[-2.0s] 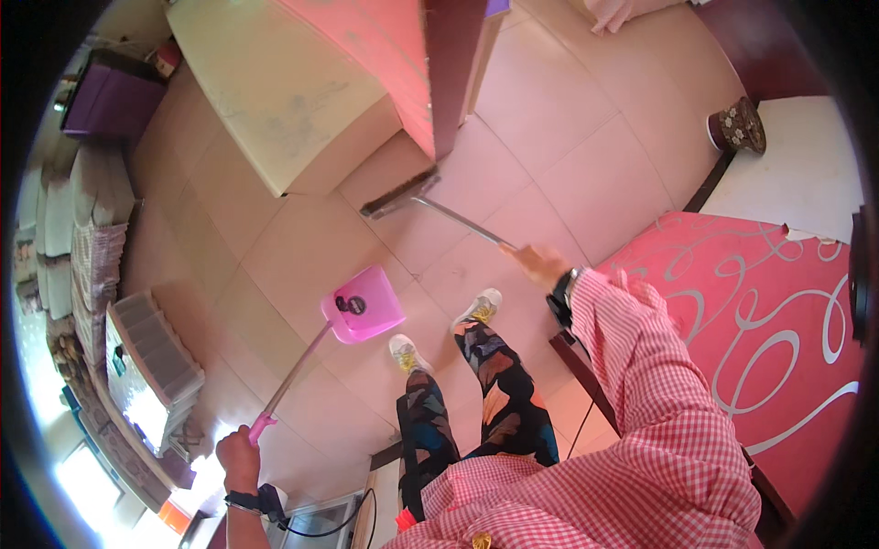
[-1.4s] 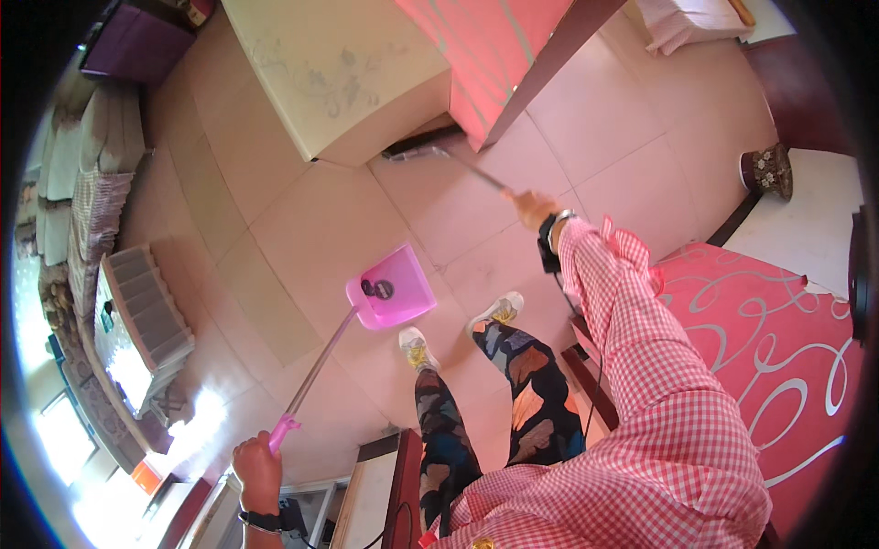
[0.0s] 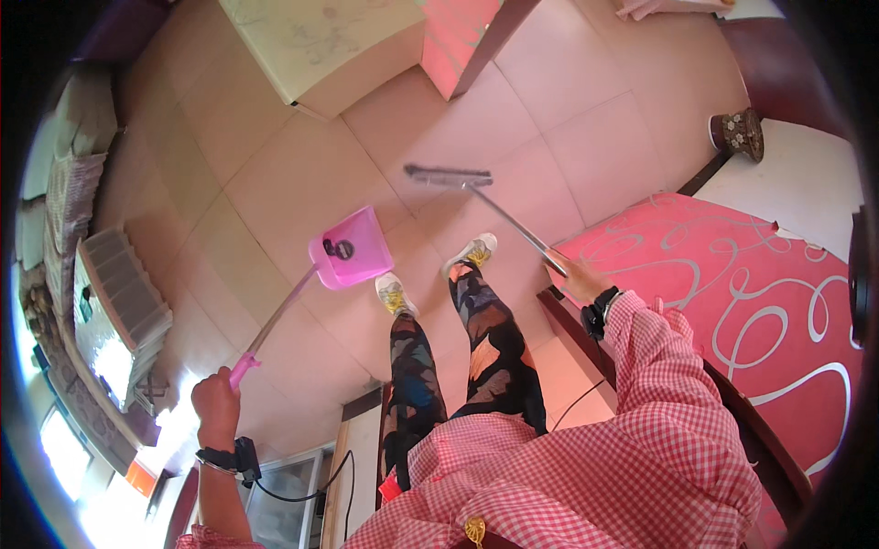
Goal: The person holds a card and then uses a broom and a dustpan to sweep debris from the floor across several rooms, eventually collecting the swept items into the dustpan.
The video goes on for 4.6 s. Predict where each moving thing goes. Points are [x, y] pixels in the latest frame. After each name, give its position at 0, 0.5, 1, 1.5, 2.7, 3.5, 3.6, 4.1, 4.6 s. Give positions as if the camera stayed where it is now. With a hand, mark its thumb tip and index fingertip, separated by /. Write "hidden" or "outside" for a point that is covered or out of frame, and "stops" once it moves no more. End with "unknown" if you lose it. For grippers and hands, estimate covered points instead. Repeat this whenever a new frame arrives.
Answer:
pink long-handled dustpan: [349, 250] [366, 236] [371, 246] [398, 241] [392, 241] [394, 240] [395, 241] [390, 241] [387, 240]
broom with metal handle: [456, 178] [481, 195] [507, 214] [489, 227] [517, 227] [517, 225] [471, 227] [537, 205] [428, 232]
left hand: [234, 388]/[228, 380] [239, 364]/[233, 356] [245, 341]/[237, 337] [256, 328]/[248, 323] [251, 336]/[243, 331] stops
right hand: [571, 272]/[554, 250] [508, 311]/[507, 280] [519, 333]/[521, 306] [469, 336]/[482, 305] [502, 347]/[509, 320] [495, 323]/[500, 310] [462, 332]/[465, 311] [530, 307]/[534, 285] [477, 366]/[474, 333]

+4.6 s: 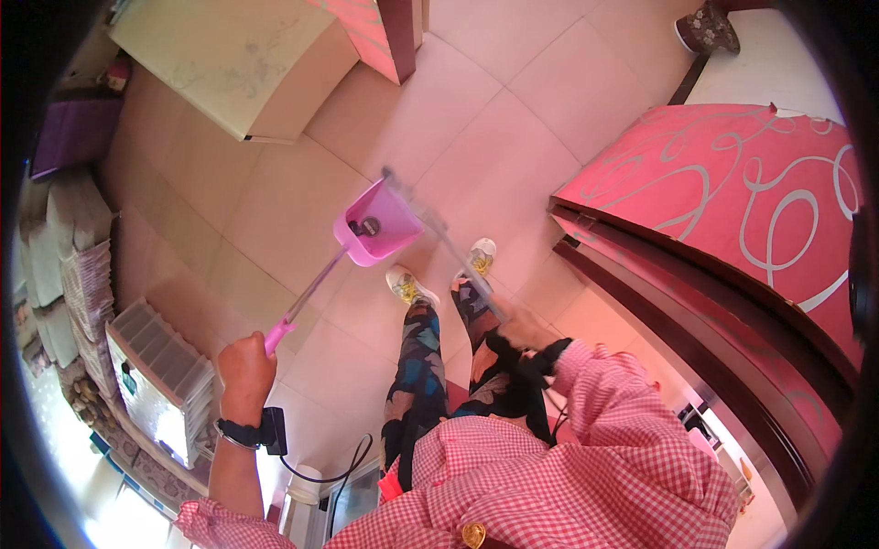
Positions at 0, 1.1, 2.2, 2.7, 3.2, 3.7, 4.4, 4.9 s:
pink long-handled dustpan: [374, 225] [387, 223] [371, 210] [354, 235] [319, 285] [326, 306] [330, 307] [323, 310]
broom with metal handle: [419, 209] [550, 171] [459, 103] [399, 225] [433, 155] [348, 174] [451, 189] [361, 263]
left hand: [267, 351]/[260, 349] [269, 352]/[260, 348] [269, 360]/[263, 359] [270, 367]/[263, 364] [276, 441]/[269, 441] [291, 453]/[285, 454] [290, 443]/[285, 444] [290, 441]/[286, 441]
right hand: [505, 328]/[493, 295] [550, 268]/[557, 247] [513, 189]/[508, 167] [514, 328]/[495, 299] [539, 254]/[524, 226] [440, 214]/[432, 202] [499, 284]/[497, 261] [485, 333]/[459, 313]

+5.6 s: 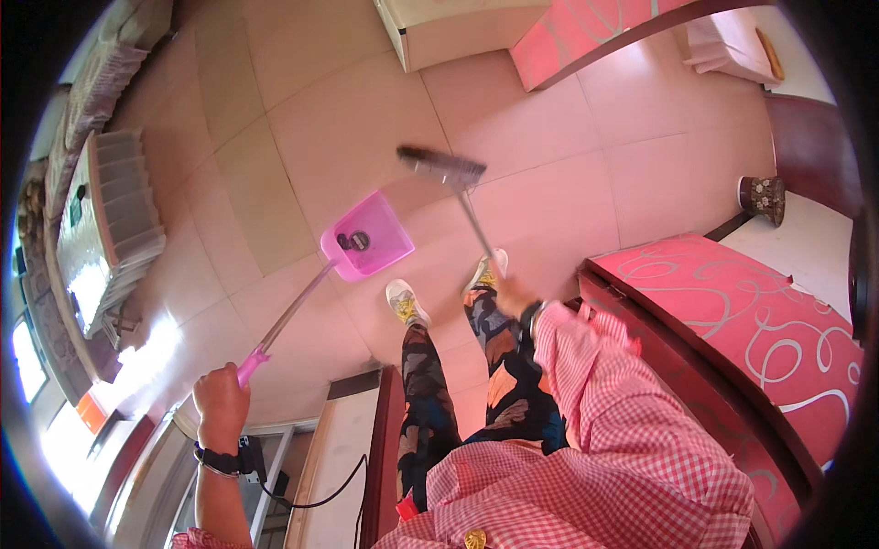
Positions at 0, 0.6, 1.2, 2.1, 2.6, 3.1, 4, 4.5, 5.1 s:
pink long-handled dustpan: [364, 237] [363, 245] [357, 249] [322, 262] [319, 269] [316, 300] [287, 349] [290, 342] [310, 310]
broom with metal handle: [445, 170] [509, 193] [436, 184] [401, 185] [421, 202] [389, 238] [511, 290] [515, 289] [520, 288]
left hand: [240, 383]/[234, 380] [242, 375]/[237, 375] [245, 380]/[239, 379] [229, 413]/[225, 414] [226, 415]/[222, 414] [246, 450]/[240, 449] [268, 440]/[265, 435] [292, 436]/[291, 430] [326, 419]/[324, 424]
right hand: [498, 287]/[496, 258] [519, 322]/[523, 295] [522, 311]/[508, 276] [456, 308]/[451, 277] [497, 337]/[497, 300] [435, 364]/[433, 332] [561, 377]/[555, 350] [553, 345]/[553, 325] [563, 350]/[564, 332]

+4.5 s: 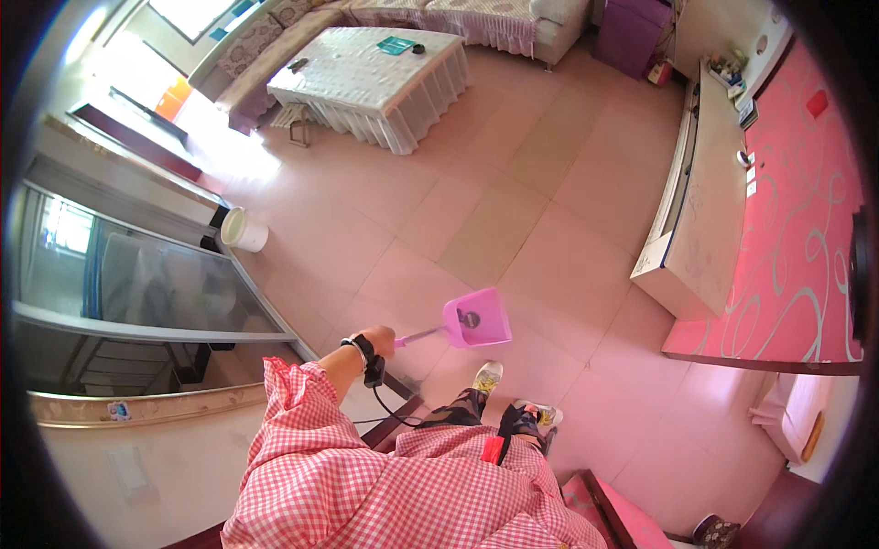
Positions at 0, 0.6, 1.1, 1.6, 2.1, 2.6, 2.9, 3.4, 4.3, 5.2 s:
pink long-handled dustpan: [474, 318] [525, 324] [541, 330] [541, 323] [575, 361] [591, 379] [612, 401] [655, 427] [716, 438] [731, 430]
broom with metal handle: [575, 430] [577, 432] [567, 443] [564, 437] [563, 454] [557, 463] [562, 463] [579, 482] [641, 481] [690, 492]
left hand: [384, 353]/[382, 350] [435, 375]/[424, 376] [447, 371]/[434, 370] [419, 353]/[409, 349] [460, 347]/[455, 343] [478, 352]/[471, 347] [513, 368]/[504, 360] [583, 382]/[577, 373] [694, 391]/[692, 380] [731, 397]/[730, 381]
right hand: [560, 479]/[567, 469] [563, 486]/[568, 479] [551, 499]/[556, 493] [522, 497]/[527, 493] [510, 490]/[513, 484] [504, 497]/[506, 491] [507, 495]/[510, 490] [526, 503]/[525, 501] [603, 507]/[599, 503] [661, 516]/[658, 513]

